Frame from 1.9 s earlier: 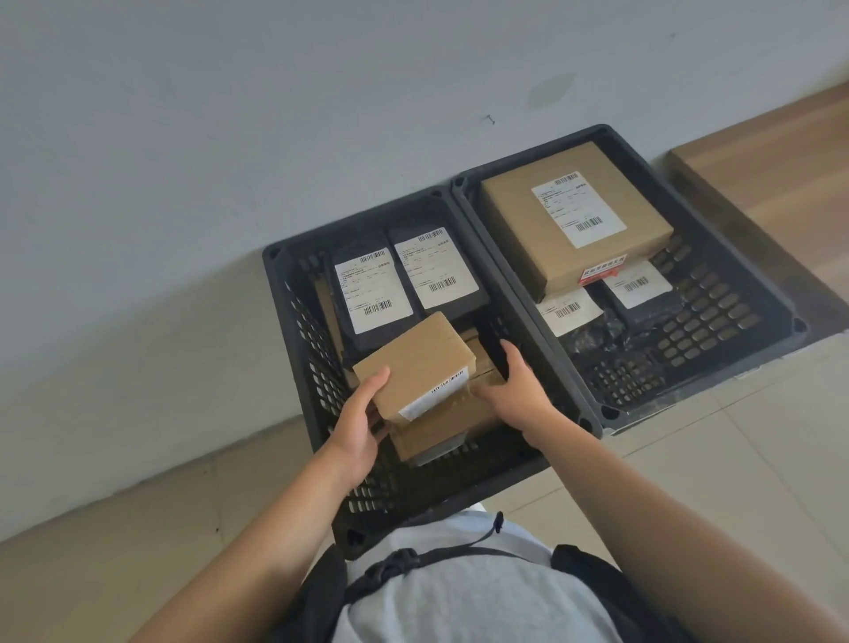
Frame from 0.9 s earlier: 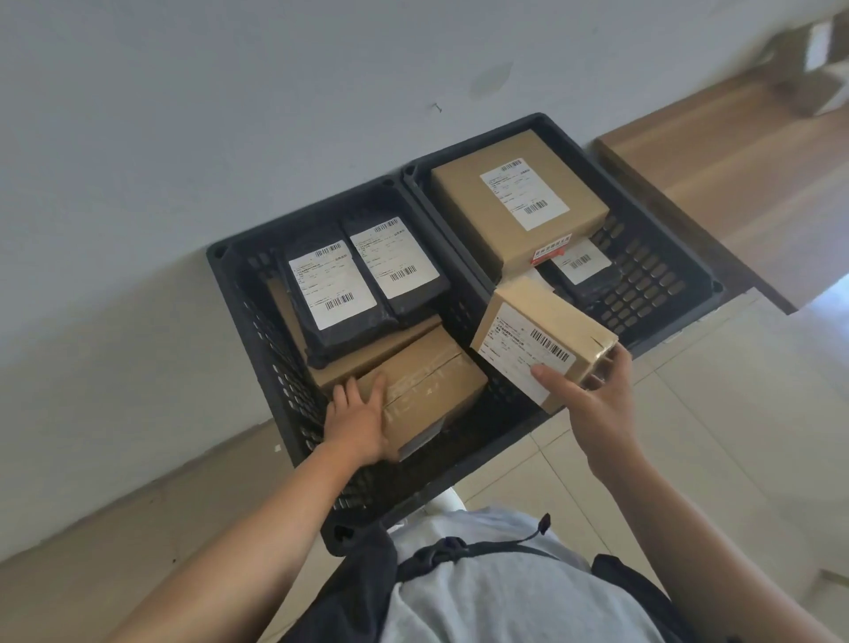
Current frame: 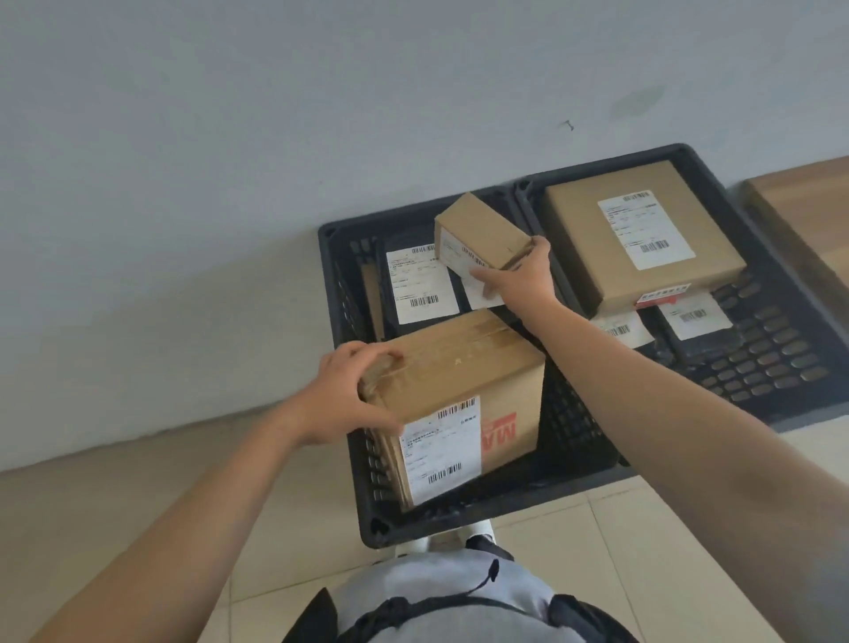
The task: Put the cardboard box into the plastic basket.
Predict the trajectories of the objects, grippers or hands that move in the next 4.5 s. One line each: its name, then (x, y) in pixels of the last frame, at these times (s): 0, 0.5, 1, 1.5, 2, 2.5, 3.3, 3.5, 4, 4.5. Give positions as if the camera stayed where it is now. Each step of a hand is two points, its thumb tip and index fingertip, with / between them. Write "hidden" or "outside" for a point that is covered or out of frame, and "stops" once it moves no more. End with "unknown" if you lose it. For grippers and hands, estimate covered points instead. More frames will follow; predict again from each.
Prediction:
small cardboard box with white label: (482, 239) (483, 242) (483, 242) (483, 242) (483, 242) (470, 244) (408, 415) (405, 417) stops
medium cardboard box with red lettering: (455, 404) (494, 428) (504, 413) (487, 412) (488, 411) (497, 412) stops
left hand: (404, 431)/(409, 356) (435, 378)/(417, 368) (461, 412)/(450, 408) (454, 415)/(442, 405) (459, 416)/(447, 406) (444, 403)/(448, 393) (362, 397)/(337, 383) (361, 397)/(335, 384) (364, 398)/(338, 386) (365, 396)/(348, 388)
right hand: (474, 269)/(526, 238) (552, 379)/(535, 384) (544, 372)/(548, 384) (511, 404)/(539, 367) (502, 406)/(514, 383) (472, 256)/(496, 212) (398, 442)/(451, 397) (395, 442)/(437, 405) (403, 434)/(417, 398) (402, 428)/(412, 413)

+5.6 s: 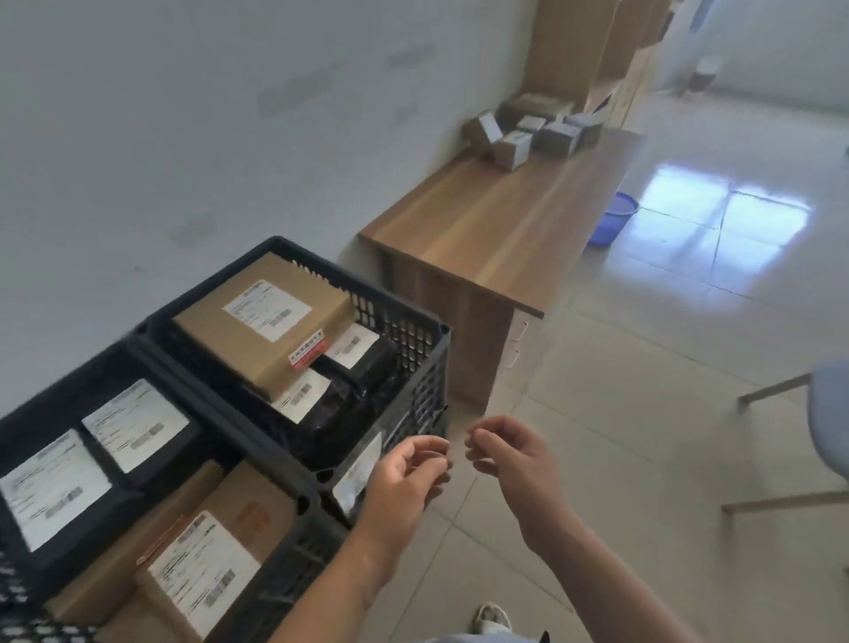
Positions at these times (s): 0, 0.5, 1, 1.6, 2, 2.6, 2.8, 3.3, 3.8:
small cardboard box with white label and taped seam: (512, 150) (512, 150) (512, 150) (512, 150) (512, 150) (517, 152) (521, 150) (597, 85) (638, 54)
left hand: (441, 458)/(451, 449) (593, 358)/(601, 354) (638, 220)/(645, 216) (611, 154)/(615, 150) (559, 141)/(539, 135) (531, 143)/(514, 127) (535, 141)/(517, 129) (614, 63)/(588, 81) (664, 36)/(628, 57)
right hand: (476, 436)/(466, 439) (646, 342)/(639, 341) (718, 234)/(710, 233) (691, 145)/(687, 144) (647, 124)/(646, 121) (630, 111)/(627, 112) (625, 104)/(622, 105) (635, 69)/(614, 76) (665, 45)/(643, 37)

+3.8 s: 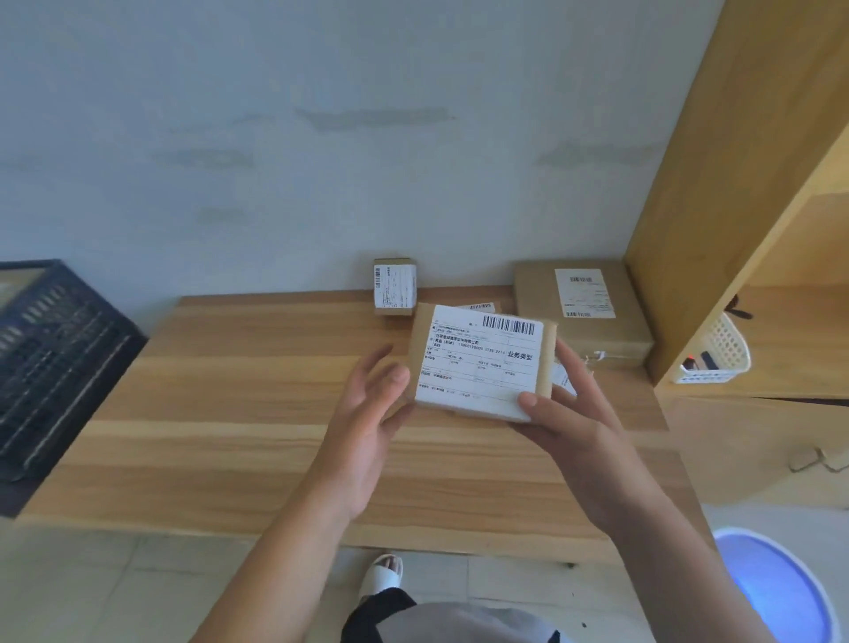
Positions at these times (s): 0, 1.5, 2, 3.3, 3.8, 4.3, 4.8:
small cardboard box with white label and taped seam: (480, 362) (400, 406) outside outside outside outside outside
left hand: (422, 378)/(403, 348) (332, 445)/(321, 372) outside outside outside outside outside
right hand: (516, 406)/(531, 334) (467, 432)/(440, 363) outside outside outside outside outside

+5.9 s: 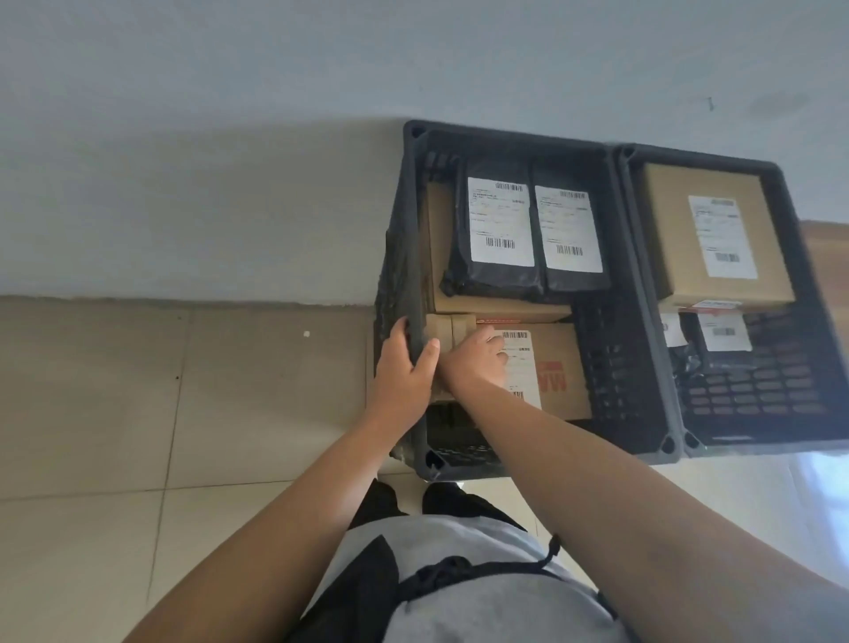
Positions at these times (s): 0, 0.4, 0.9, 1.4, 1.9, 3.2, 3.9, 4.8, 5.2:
small cardboard box with white label and taped seam: (448, 345) (453, 349) (502, 363) (526, 362) (576, 347) (583, 346) (587, 349) (808, 445) hidden
left hand: (436, 335)/(407, 314) (435, 336)/(412, 317) (435, 337)/(414, 318) (431, 333)/(401, 321) (430, 335)/(405, 320) (430, 334)/(401, 317) (435, 333)/(403, 301) outside outside
right hand: (443, 349)/(480, 338) (437, 352)/(490, 334) (510, 346)/(531, 355) (492, 355)/(553, 328) (548, 347)/(603, 315) (560, 354)/(584, 314) (565, 350)/(599, 314) outside outside

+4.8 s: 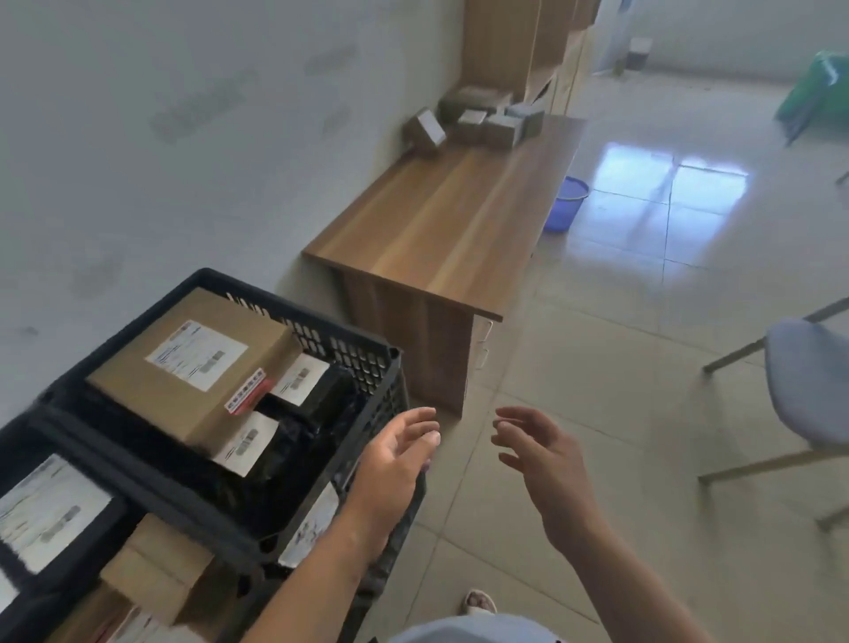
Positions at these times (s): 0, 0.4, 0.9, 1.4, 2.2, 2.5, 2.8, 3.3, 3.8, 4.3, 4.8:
small cardboard box with white label: (424, 130) (424, 130) (424, 130) (424, 130) (424, 130) (428, 130) (446, 123) (561, 82) (616, 61) (642, 64) (682, 83)
left hand: (433, 434)/(440, 413) (526, 334)/(531, 323) (578, 182)/(579, 181) (561, 146)/(558, 146) (452, 126)/(423, 154) (442, 135)/(423, 143) (457, 121)/(439, 136) (555, 62)/(528, 76) (607, 48)/(585, 53) (650, 61)/(619, 66) (699, 86)/(667, 87)
right hand: (501, 428)/(493, 418) (592, 326)/(587, 320) (636, 176)/(630, 172) (614, 128)/(609, 126) (538, 104)/(533, 104) (541, 107)/(537, 107) (543, 104)/(538, 106) (583, 64)/(560, 67) (628, 59)/(603, 56) (648, 55)/(624, 56) (682, 68)/(658, 72)

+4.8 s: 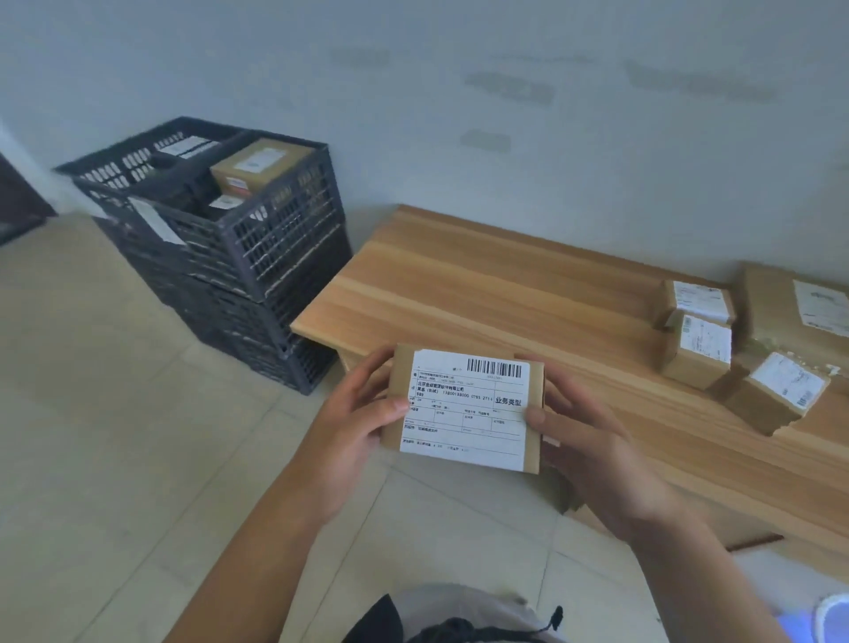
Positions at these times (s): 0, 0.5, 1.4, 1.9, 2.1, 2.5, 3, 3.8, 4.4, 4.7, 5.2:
small cardboard box with white label: (464, 408) (125, 439) outside outside outside (42, 148) (127, 163) (151, 175) stops
left hand: (413, 415)/(414, 354) (48, 462)/(82, 408) outside outside outside (22, 140)/(51, 131) (121, 161)/(137, 147) (137, 185)/(163, 163) (125, 128)/(140, 137) (106, 143)/(118, 150) (109, 175)/(113, 178)
right hand: (526, 416)/(511, 366) (182, 413)/(183, 378) (18, 238)/(35, 243) outside (12, 169)/(28, 169) (57, 125)/(62, 123) (146, 154)/(170, 157) (130, 171)/(155, 171) (121, 161)/(132, 160) (103, 176)/(105, 169) (112, 194)/(112, 184)

